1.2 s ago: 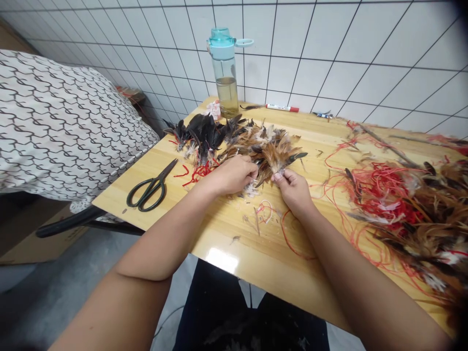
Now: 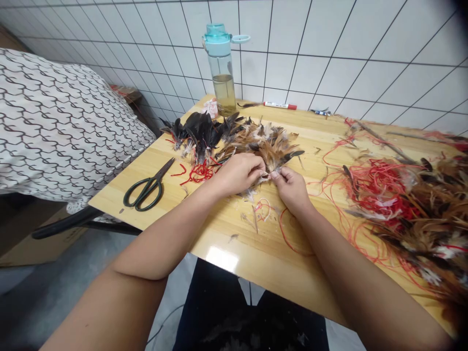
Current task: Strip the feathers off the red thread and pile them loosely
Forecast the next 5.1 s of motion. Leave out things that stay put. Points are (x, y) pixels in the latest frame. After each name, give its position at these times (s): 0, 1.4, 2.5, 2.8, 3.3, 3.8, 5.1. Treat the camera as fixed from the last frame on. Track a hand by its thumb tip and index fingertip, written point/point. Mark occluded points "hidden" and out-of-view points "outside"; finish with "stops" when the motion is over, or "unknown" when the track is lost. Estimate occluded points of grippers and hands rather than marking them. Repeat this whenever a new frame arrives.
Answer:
brown feather bunch: (276, 157) (286, 152) (277, 158) (274, 161) (280, 157) (279, 157) (277, 152)
left hand: (260, 170)/(262, 174) (259, 182)/(263, 183) (260, 173)/(261, 176) (262, 173)/(259, 177) (260, 156)/(264, 152) (277, 172)/(273, 179) (243, 199)/(254, 195)
right hand: (272, 173)/(272, 182) (276, 166)/(274, 173) (271, 174)/(275, 183) (266, 179)/(273, 188) (271, 173)/(272, 180) (270, 177)/(270, 184) (272, 168)/(273, 181)

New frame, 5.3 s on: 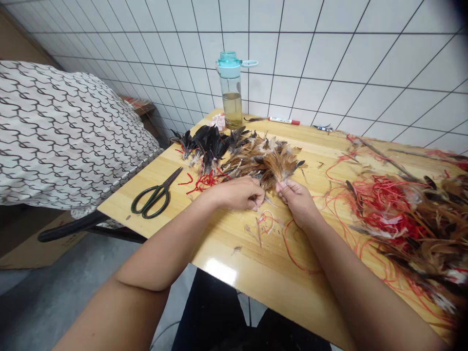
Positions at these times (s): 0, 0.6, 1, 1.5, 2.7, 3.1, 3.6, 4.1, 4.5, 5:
left hand: (254, 207)/(257, 207) (265, 184)/(266, 188) (266, 185)/(266, 188) (263, 180)/(265, 180) (266, 180)/(267, 184) (270, 181)/(267, 184) (268, 174)/(271, 173) (252, 200)/(254, 203) (258, 187)/(261, 189) (262, 184)/(264, 188)
right hand: (276, 181)/(277, 193) (273, 187)/(269, 195) (272, 188)/(268, 195) (279, 178)/(279, 189) (276, 186)/(271, 193) (272, 188)/(270, 195) (274, 185)/(272, 192) (278, 181)/(276, 190) (277, 183)/(274, 191) (273, 186)/(271, 193)

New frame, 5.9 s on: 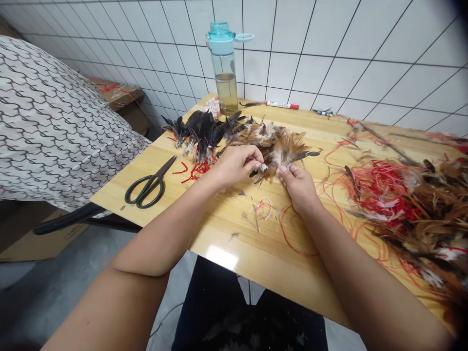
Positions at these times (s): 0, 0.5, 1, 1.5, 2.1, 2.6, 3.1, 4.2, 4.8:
brown feather bunch: (288, 150) (278, 155) (277, 160) (283, 153) (283, 152) (282, 152) (279, 152) (277, 157) (276, 156)
left hand: (257, 163)/(260, 164) (261, 168)/(265, 172) (266, 168)/(271, 168) (267, 164)/(265, 164) (250, 152)/(249, 153) (244, 196)/(247, 197) (256, 173)/(258, 178) (263, 173)/(265, 178) (259, 172)/(262, 177)
right hand: (277, 164)/(275, 173) (270, 173)/(272, 182) (266, 178)/(266, 184) (274, 169)/(271, 177) (276, 167)/(274, 176) (274, 168)/(274, 178) (274, 171)/(272, 179) (268, 175)/(267, 182) (266, 176)/(268, 184)

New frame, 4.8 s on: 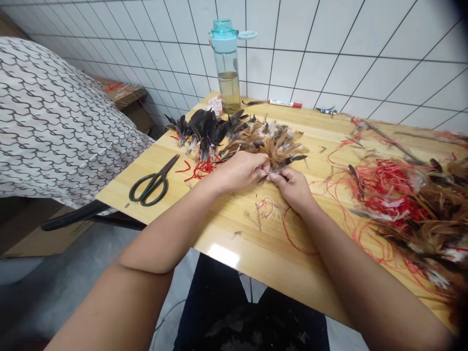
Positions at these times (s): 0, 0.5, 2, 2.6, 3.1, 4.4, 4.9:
brown feather bunch: (279, 155) (277, 159) (281, 151) (290, 149) (289, 152) (284, 150) (285, 148)
left hand: (262, 171)/(265, 175) (263, 174)/(264, 179) (225, 181)/(236, 184) (259, 146)/(257, 148) (272, 154)/(270, 150) (266, 152)/(269, 139) (215, 195)/(218, 192)
right hand: (269, 175)/(270, 182) (267, 178)/(268, 184) (274, 170)/(271, 178) (282, 165)/(278, 173) (281, 167)/(277, 175) (274, 169)/(272, 175) (277, 167)/(273, 173)

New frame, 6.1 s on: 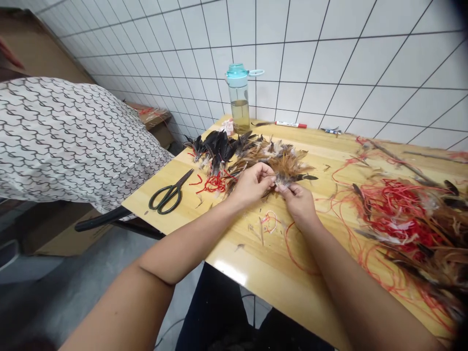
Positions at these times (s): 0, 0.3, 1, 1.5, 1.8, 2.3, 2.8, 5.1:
brown feather bunch: (287, 169) (287, 170) (286, 171) (286, 171) (288, 168) (280, 178) (269, 170) (327, 159)
left hand: (275, 178)/(272, 176) (274, 178)/(272, 177) (275, 180)/(274, 178) (278, 183)/(273, 176) (282, 187)/(277, 184) (288, 192)/(282, 189) (281, 181)/(272, 186) (290, 208)/(288, 209)
right hand: (277, 185)/(275, 190) (276, 185)/(275, 190) (275, 186)/(277, 194) (278, 187)/(276, 194) (280, 187)/(279, 194) (285, 195)/(281, 197) (277, 188)/(271, 189) (314, 173)/(308, 181)

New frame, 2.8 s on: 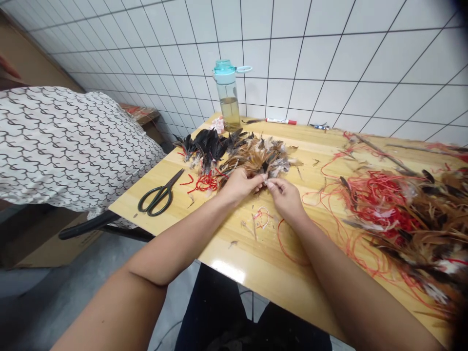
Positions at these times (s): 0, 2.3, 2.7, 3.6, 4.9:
brown feather bunch: (260, 166) (315, 153) (308, 156) (310, 159) (300, 159)
left hand: (271, 176)/(263, 182) (281, 202)/(279, 204) (295, 224)/(289, 227) (220, 202)/(221, 204) (203, 184)/(198, 185)
right hand: (269, 183)/(263, 185) (304, 168)/(298, 175) (300, 171)/(297, 178) (303, 175)/(296, 180) (294, 178)/(295, 182)

